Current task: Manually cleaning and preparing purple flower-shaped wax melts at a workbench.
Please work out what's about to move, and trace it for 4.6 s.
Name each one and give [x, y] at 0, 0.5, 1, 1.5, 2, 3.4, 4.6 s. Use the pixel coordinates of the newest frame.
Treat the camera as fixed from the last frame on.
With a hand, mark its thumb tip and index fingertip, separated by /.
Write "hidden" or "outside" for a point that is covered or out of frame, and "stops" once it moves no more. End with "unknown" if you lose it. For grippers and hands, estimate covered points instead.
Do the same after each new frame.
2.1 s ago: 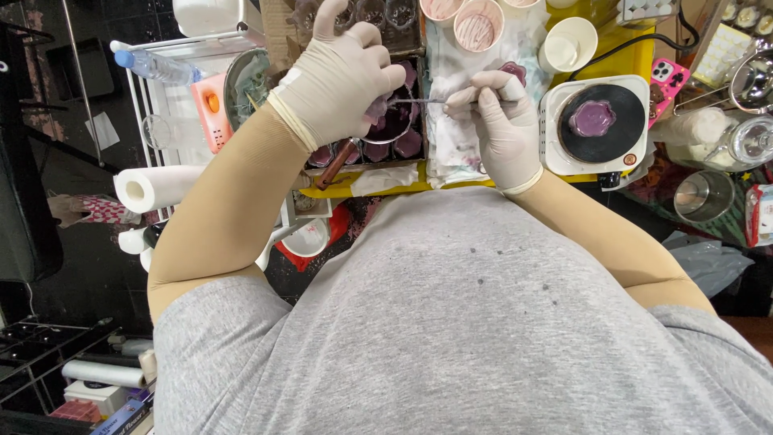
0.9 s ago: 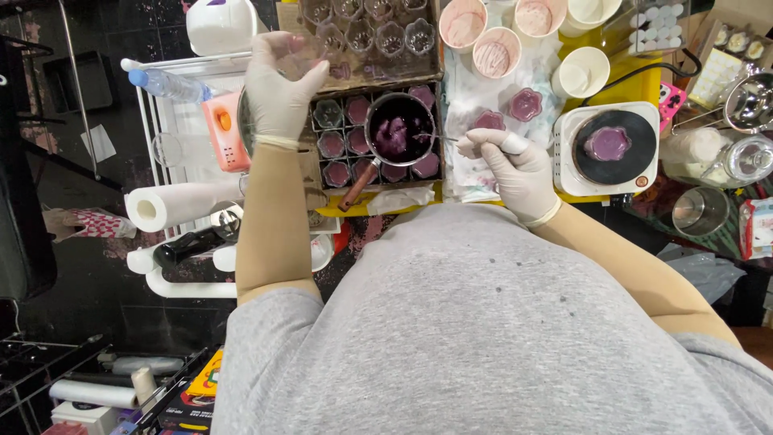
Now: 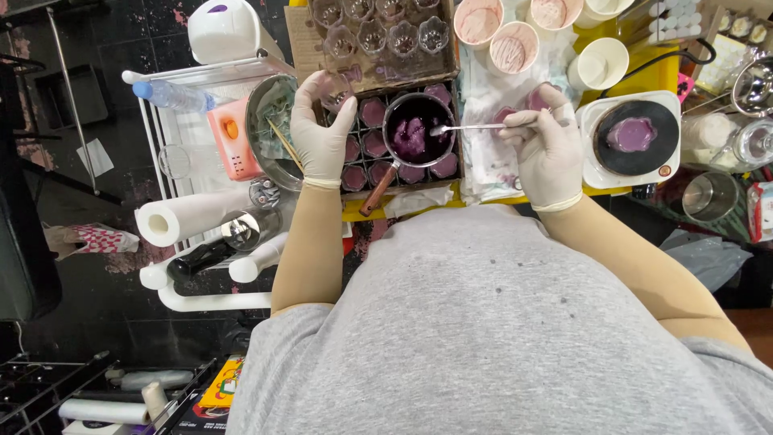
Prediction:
thin metal spoon: [486, 126] [489, 121] [503, 117] [450, 60] hidden hidden hidden
clear flower-shaped plastic mold: [333, 95] [336, 98] [333, 102] [323, 114] [332, 146] [340, 137] [343, 136]
left hand: [354, 102]/[324, 75] [356, 111]/[327, 80] [350, 112]/[320, 81] [342, 122]/[307, 95] [351, 156]/[318, 132] [359, 148]/[328, 122] [361, 146]/[330, 118]
right hand: [545, 112]/[539, 90] [547, 110]/[538, 96] [562, 102]/[550, 89] [498, 41]/[483, 49] [353, 36]/[349, 48] [375, 45]/[374, 52] [410, 50]/[407, 54]

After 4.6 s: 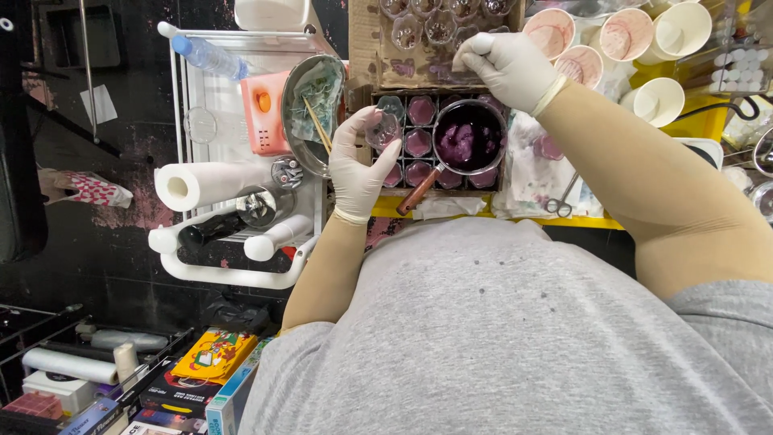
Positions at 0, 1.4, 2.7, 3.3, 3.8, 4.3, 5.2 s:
clear flower-shaped plastic mold: [382, 130] [377, 131] [371, 132] [316, 147] [327, 135] [366, 120] [366, 123]
left hand: [398, 144]/[372, 110] [394, 145]/[368, 113] [390, 147]/[362, 117] [336, 154]/[303, 128] [347, 148]/[315, 117] [381, 138]/[357, 102] [382, 140]/[360, 102]
right hand: [465, 57]/[459, 61] [482, 36]/[471, 40] [454, 54]/[464, 44] [372, 124]/[373, 117] [437, 58]/[425, 39] [489, 62]/[486, 60] [474, 77]/[476, 85]

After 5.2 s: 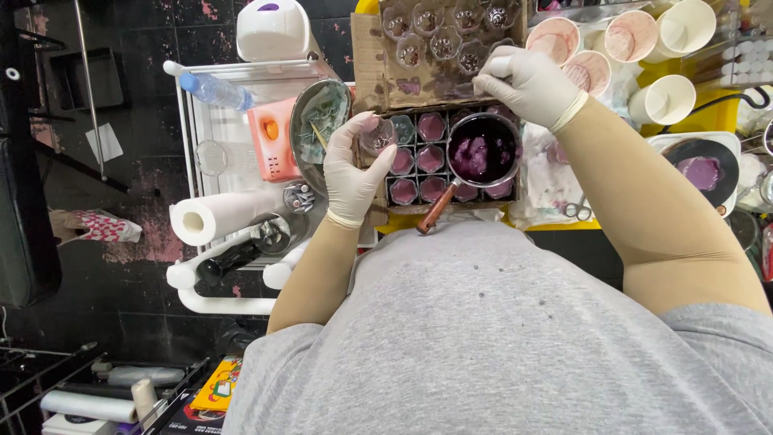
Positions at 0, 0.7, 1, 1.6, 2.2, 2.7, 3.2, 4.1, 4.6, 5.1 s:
thin metal spoon: [465, 91] [447, 85] [438, 82] [452, 79] hidden hidden hidden [491, 77] [514, 75] [460, 88]
clear flower-shaped plastic mold: [377, 135] [378, 134] [372, 135] [375, 135] [378, 138] [382, 136] [383, 136] [402, 105] [412, 83] [409, 94]
left hand: [393, 150]/[370, 116] [395, 150]/[372, 116] [389, 149]/[364, 116] [390, 149]/[366, 117] [393, 152]/[372, 119] [397, 152]/[377, 118] [399, 151]/[376, 118] [417, 119]/[398, 87] [427, 95]/[407, 53] [423, 109]/[399, 73]
right hand: [478, 83]/[480, 90] [439, 79]/[438, 87] [448, 83]/[453, 87] [457, 71]/[461, 80] [455, 68]/[458, 78] [455, 75]/[457, 85] [460, 72]/[462, 83] [501, 70]/[501, 83] [541, 58]/[531, 71] [470, 78]/[460, 76]

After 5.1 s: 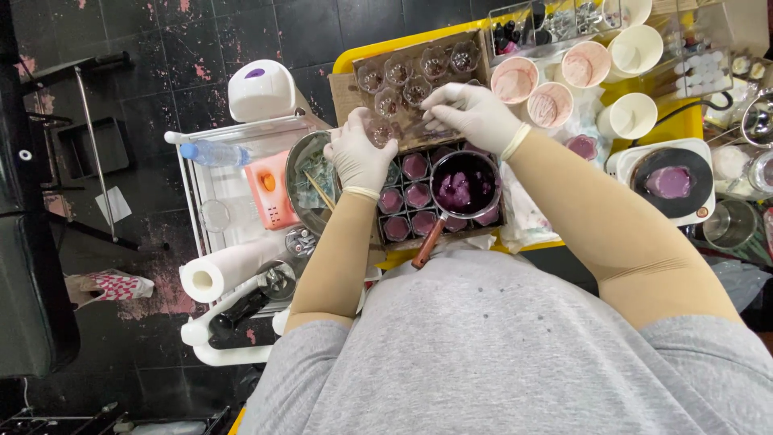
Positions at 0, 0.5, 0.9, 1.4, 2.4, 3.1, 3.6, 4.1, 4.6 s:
thin metal spoon: [425, 120] [452, 119] [434, 119] [452, 105] [448, 117] [462, 118] [412, 116] [453, 105] [458, 110]
left hand: [396, 142]/[369, 113] [393, 143]/[359, 105] stops
right hand: [433, 110]/[424, 109] [465, 103]/[453, 107] [449, 100]/[437, 103] [464, 95]/[449, 99] [460, 104]/[447, 106] [473, 106]/[459, 106] [425, 97]/[412, 97] [463, 91]/[450, 92] [473, 99]/[458, 100]

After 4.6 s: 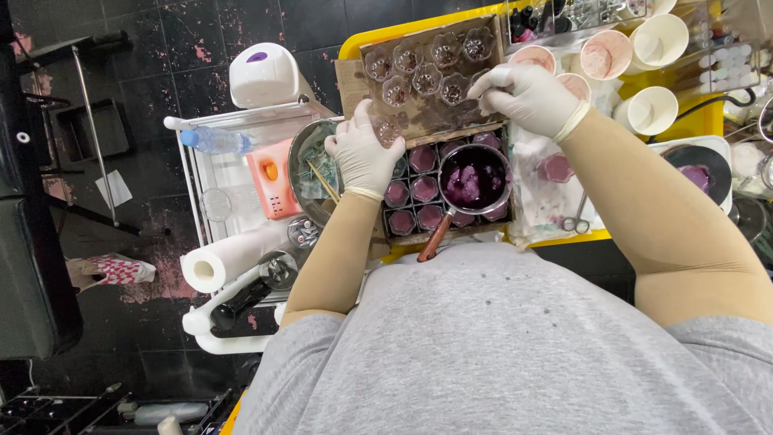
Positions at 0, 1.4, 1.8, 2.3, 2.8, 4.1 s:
thin metal spoon: [471, 109] [534, 214] [523, 228] [509, 223] hidden [545, 236]
clear flower-shaped plastic mold: [386, 128] [401, 172] [401, 172] [401, 172] [401, 172] hidden
left hand: [403, 142]/[367, 100] [468, 208]/[468, 195] [507, 225]/[510, 220] [484, 205]/[485, 204] [469, 200]/[475, 199] [451, 195]/[424, 137]
right hand: [487, 98]/[472, 98] [576, 204]/[569, 193] [527, 225]/[523, 212] [516, 225]/[511, 209] [505, 238]/[499, 225] [576, 254]/[567, 229]

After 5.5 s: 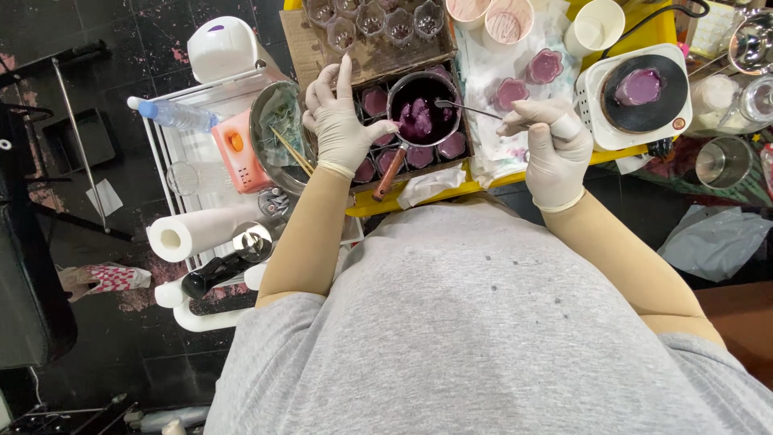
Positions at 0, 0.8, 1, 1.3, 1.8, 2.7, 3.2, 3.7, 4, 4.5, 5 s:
thin metal spoon: [489, 114] [490, 116] [492, 115] [493, 116] [716, 91] [687, 67] hidden hidden hidden hidden hidden
left hand: [400, 135]/[344, 57] [391, 136]/[347, 27] [393, 137]/[352, 16] [392, 137]/[359, 14] [439, 120]/[419, 83] [599, 126]/[589, 86] [597, 130]/[601, 79] [602, 129]/[601, 83] [597, 132]/[598, 89] [599, 130]/[592, 86] [610, 124]/[594, 85]
right hand: [534, 127]/[518, 110] [533, 128]/[518, 113] [532, 128]/[518, 116] [536, 129]/[523, 114] outside [692, 47]/[694, 27] [668, 56]/[669, 39] [652, 66]/[658, 49] [645, 71]/[649, 52] [635, 76]/[643, 63] [639, 77]/[642, 59]

